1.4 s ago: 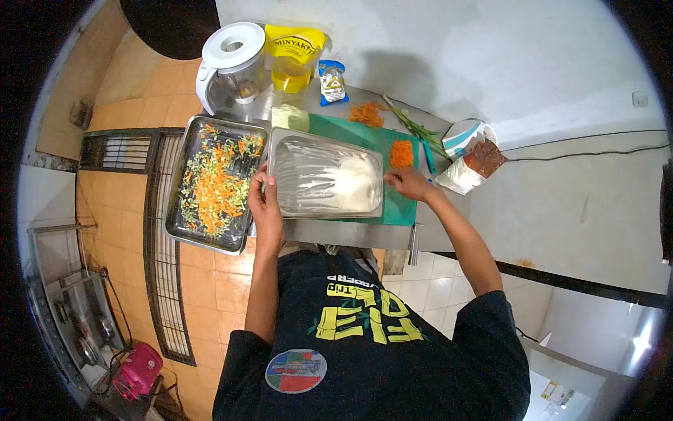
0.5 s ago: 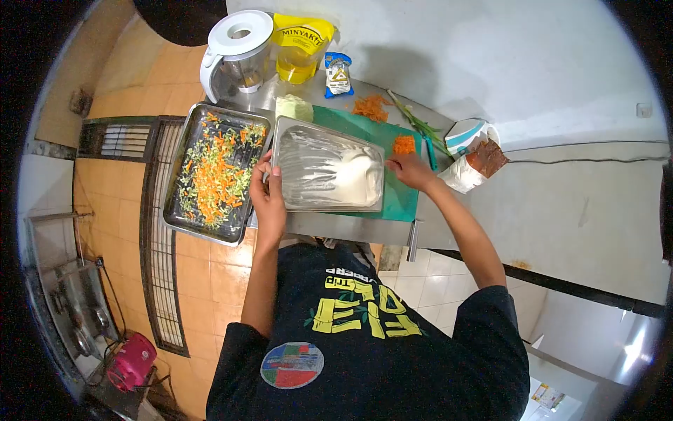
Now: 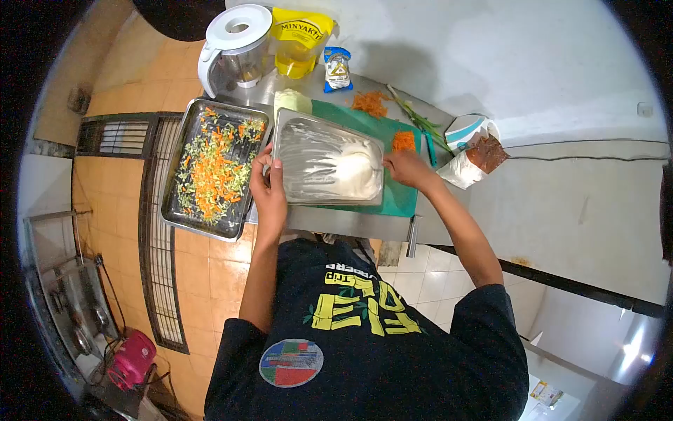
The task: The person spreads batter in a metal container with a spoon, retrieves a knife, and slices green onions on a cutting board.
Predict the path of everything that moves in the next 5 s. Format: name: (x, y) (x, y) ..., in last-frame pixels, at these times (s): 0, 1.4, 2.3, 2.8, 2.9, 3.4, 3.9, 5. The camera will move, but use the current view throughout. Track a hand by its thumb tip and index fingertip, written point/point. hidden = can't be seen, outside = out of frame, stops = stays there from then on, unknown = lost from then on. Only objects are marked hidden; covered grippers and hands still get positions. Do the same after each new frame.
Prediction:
rectangular metal batter container: (328, 159) (329, 158) (326, 157) (327, 167) (328, 167) (327, 165) (331, 166) (337, 172)
metal spoon: (377, 166) (372, 178) (371, 159) (382, 169) (390, 161) (375, 183) (375, 185) (376, 192)
left hand: (277, 160)/(278, 163) (281, 162)/(281, 165) (277, 160)/(278, 160) (287, 178)/(274, 169) (289, 177)/(272, 167) (283, 169)/(275, 155) (287, 173)/(276, 158) (293, 188)/(290, 169)
right hand: (384, 166)/(387, 167) (386, 183)/(387, 182) (373, 161)/(379, 165) (392, 172)/(392, 176) (404, 169)/(402, 172) (387, 194)/(387, 195) (384, 202)/(384, 198) (384, 194)/(386, 194)

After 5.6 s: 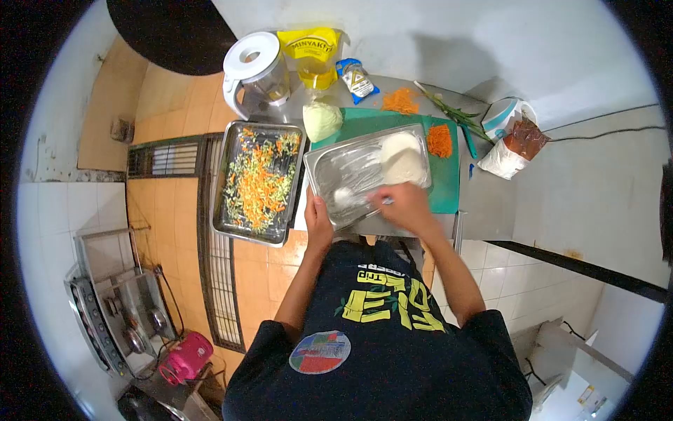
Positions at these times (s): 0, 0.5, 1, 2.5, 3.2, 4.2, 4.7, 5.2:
metal spoon: (364, 199) (339, 187) (351, 200) (359, 178) (387, 161) (370, 174) (355, 187) (356, 184)
right hand: (372, 198)/(378, 199) (347, 186)/(359, 191) (360, 196)/(371, 198) (376, 188)/(379, 191) (397, 165)/(402, 170) (383, 186)/(387, 192) (373, 194)/(379, 198) (375, 189)/(379, 191)

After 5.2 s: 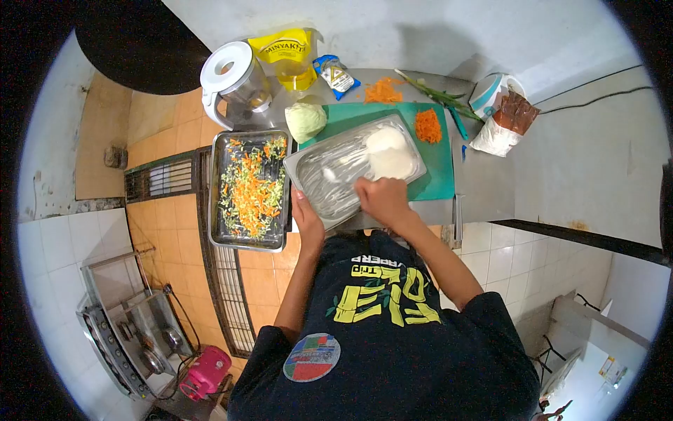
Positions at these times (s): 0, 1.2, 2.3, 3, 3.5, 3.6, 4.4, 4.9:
metal spoon: (346, 180) (362, 163) (357, 173) (356, 162) (348, 171) (346, 172) (362, 159) (390, 154)
right hand: (366, 182)/(370, 184) (372, 173)/(378, 179) (376, 174)/(383, 180) (369, 170)/(376, 176) (368, 171)/(375, 177) (365, 172)/(373, 178) (378, 160)/(382, 164) (390, 160)/(394, 165)

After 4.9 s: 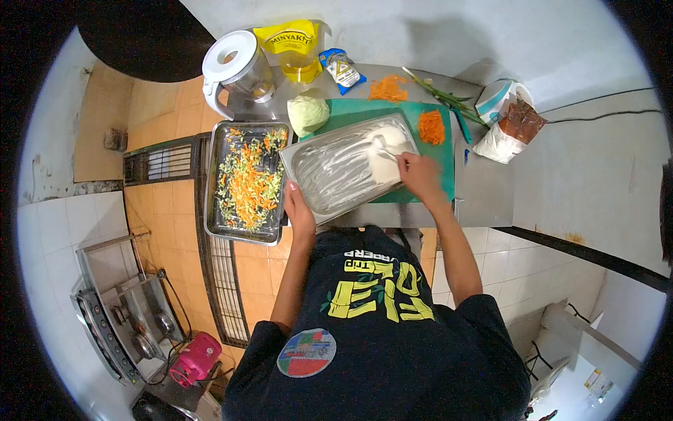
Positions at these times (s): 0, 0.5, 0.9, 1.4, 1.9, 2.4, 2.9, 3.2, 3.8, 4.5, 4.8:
metal spoon: (391, 154) (377, 183) (390, 167) (403, 162) (402, 164) (403, 167) (407, 178) (407, 181) stops
left hand: (290, 182)/(296, 171) (289, 179)/(292, 172) (280, 168)/(285, 161) (286, 146)/(288, 136) (287, 144)/(289, 136) (289, 141)/(291, 133) (291, 145)/(293, 137) (291, 149)/(292, 140) (295, 150)/(295, 140) stops
right hand: (392, 160)/(395, 166) (395, 179)/(401, 182) (401, 170)/(407, 168) (414, 166)/(413, 162) (411, 168)/(415, 166) (412, 164)/(414, 163) (412, 170)/(413, 169) stops

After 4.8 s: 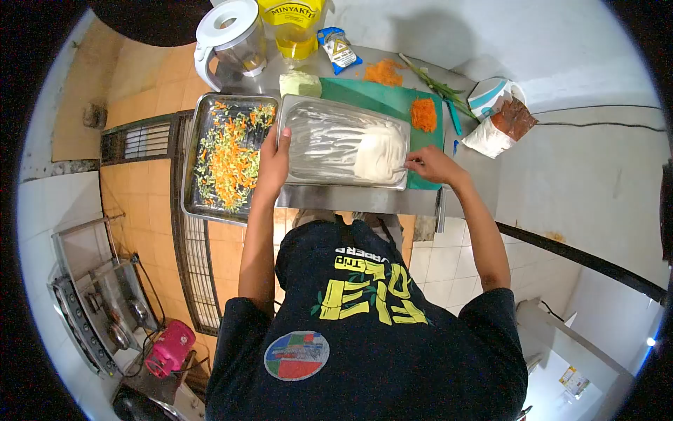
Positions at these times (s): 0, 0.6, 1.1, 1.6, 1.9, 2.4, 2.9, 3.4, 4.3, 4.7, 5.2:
metal spoon: (402, 167) (403, 144) (399, 143) (401, 141) (402, 150) (407, 149) (406, 145) (410, 147) (398, 157) (402, 161) (402, 156)

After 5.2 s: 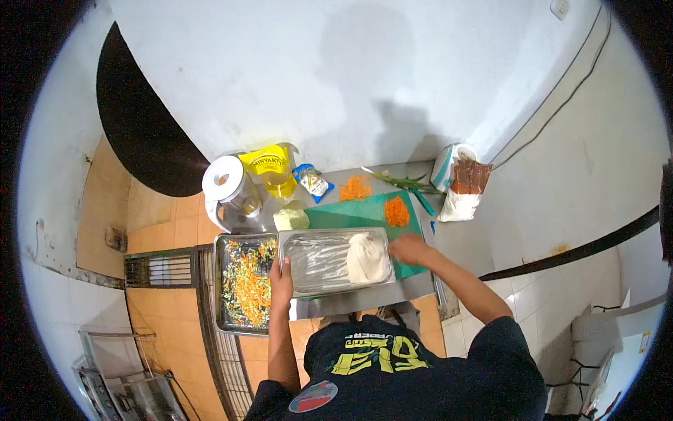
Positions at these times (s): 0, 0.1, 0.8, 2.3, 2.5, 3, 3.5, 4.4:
rectangular metal batter container: (336, 262) (337, 261) (336, 258) (340, 260) (339, 263) (341, 263) (342, 267) (350, 266)
left hand: (287, 258)/(285, 249) (288, 258)/(286, 248) (288, 256)/(288, 247) (290, 260)/(288, 250) (291, 263)/(289, 254) (291, 263)/(289, 253) (295, 266)/(291, 256) (300, 271)/(297, 263)

